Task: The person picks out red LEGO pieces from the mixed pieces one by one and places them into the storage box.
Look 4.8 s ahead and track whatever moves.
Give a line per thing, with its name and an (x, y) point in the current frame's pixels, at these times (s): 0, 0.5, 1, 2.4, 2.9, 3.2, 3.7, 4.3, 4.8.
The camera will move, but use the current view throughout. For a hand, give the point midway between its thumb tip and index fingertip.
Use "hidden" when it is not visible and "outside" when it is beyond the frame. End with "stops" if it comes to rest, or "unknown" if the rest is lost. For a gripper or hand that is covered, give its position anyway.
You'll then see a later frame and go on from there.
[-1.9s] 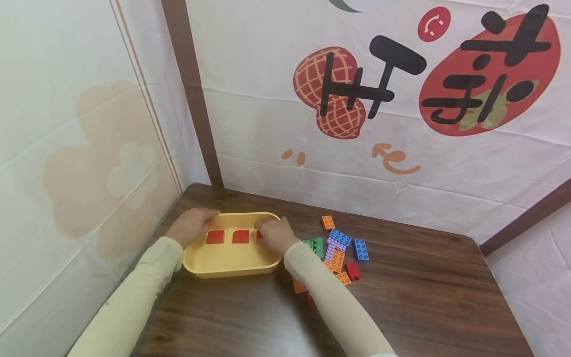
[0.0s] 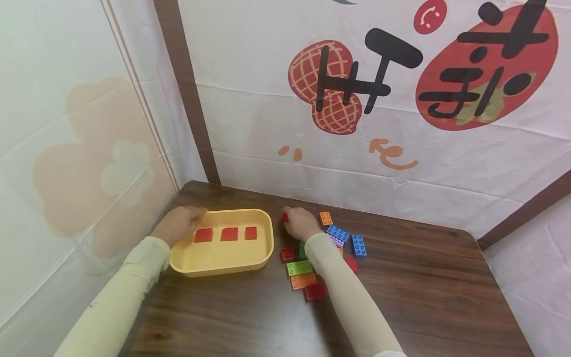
yellow storage box: (221, 242) (231, 242) (238, 240) stops
square red LEGO brick: (285, 217) (294, 213) (292, 211) (255, 215) (242, 221) (236, 223) (226, 227) (219, 233) (217, 240)
left hand: (192, 216) (201, 213) (208, 213) stops
right hand: (271, 217) (279, 213) (279, 211) (244, 217) (232, 223) (226, 227) (218, 228) (210, 236) (207, 242)

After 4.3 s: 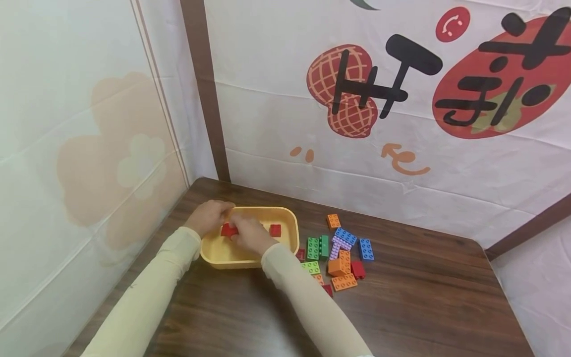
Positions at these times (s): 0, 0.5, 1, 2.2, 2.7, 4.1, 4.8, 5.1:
yellow storage box: (249, 239) (249, 239) (249, 239) (249, 240) (247, 239) (238, 239) stops
square red LEGO brick: (233, 231) (230, 238) (226, 240) (220, 243) stops
square red LEGO brick: (301, 255) (301, 255) (301, 255) (301, 255) (301, 255) (301, 255) (299, 251) (298, 243)
right hand: (220, 233) (217, 239) (217, 240) (223, 220) (231, 217) (285, 244) (281, 249) (280, 242)

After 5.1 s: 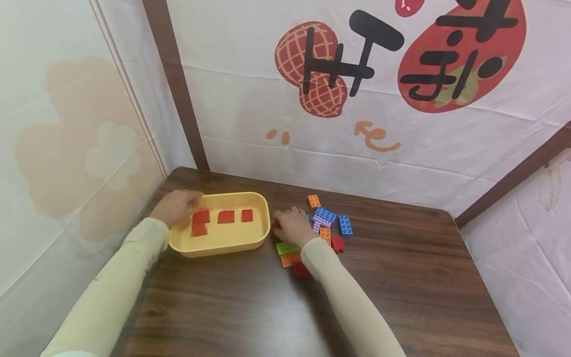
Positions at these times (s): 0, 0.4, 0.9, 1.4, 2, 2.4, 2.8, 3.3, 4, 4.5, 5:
square red LEGO brick: (277, 225) (277, 213) (277, 206) (269, 202) (246, 208) (231, 214) (220, 221) (217, 224) (222, 228) stops
right hand: (261, 226) (259, 212) (260, 209) (254, 207) (229, 209) (215, 216) (203, 223) (201, 226) (208, 230) (210, 228) (235, 212)

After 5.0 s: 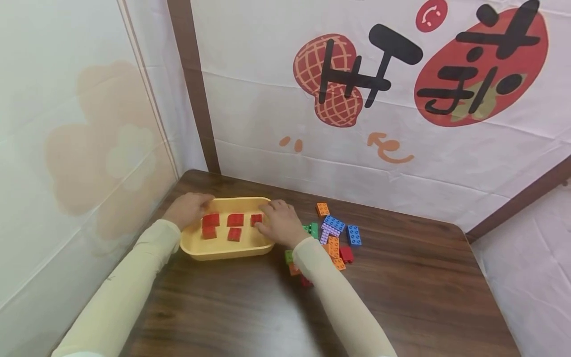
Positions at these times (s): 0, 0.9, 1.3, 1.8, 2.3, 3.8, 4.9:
square red LEGO brick: (346, 254) (346, 254) (346, 254) (346, 254) (356, 251) (315, 220) (264, 213)
right hand: (246, 216) (303, 219) (323, 228) (333, 237) (341, 250) (298, 219) (248, 216)

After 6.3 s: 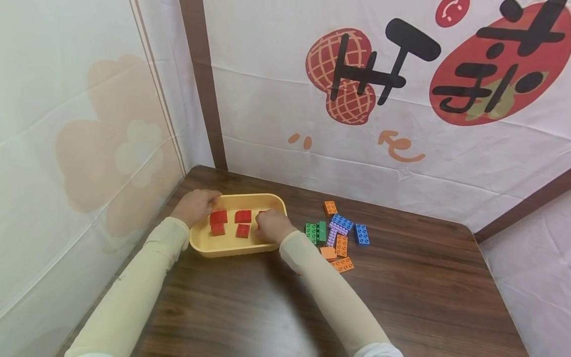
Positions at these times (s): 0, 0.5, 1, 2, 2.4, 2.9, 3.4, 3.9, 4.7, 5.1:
rectangular red LEGO brick: (318, 277) (318, 277) (318, 277) (318, 277) (318, 277) (318, 277) (318, 277) (318, 281) (318, 277) (321, 261)
right hand: (248, 230) (246, 229) (247, 229) (275, 230) (294, 238) (301, 260) (304, 277) (306, 282) (302, 279) (308, 265)

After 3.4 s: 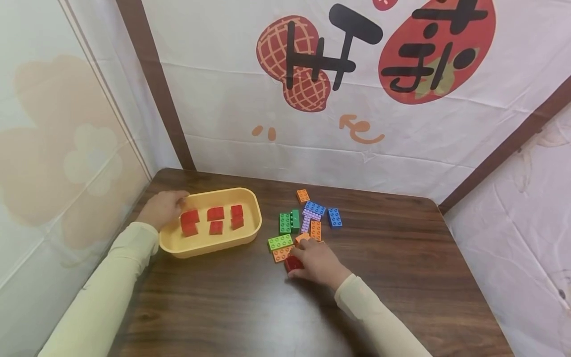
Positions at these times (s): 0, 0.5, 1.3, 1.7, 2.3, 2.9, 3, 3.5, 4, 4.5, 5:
rectangular red LEGO brick: (293, 265) (294, 268) (292, 264) (294, 248) (291, 238) (289, 238) (287, 237) (284, 236) (275, 230) (262, 223) (244, 218)
right hand: (277, 266) (280, 270) (275, 267) (279, 253) (276, 242) (273, 241) (272, 241) (269, 239) (259, 234) (246, 227) (228, 222)

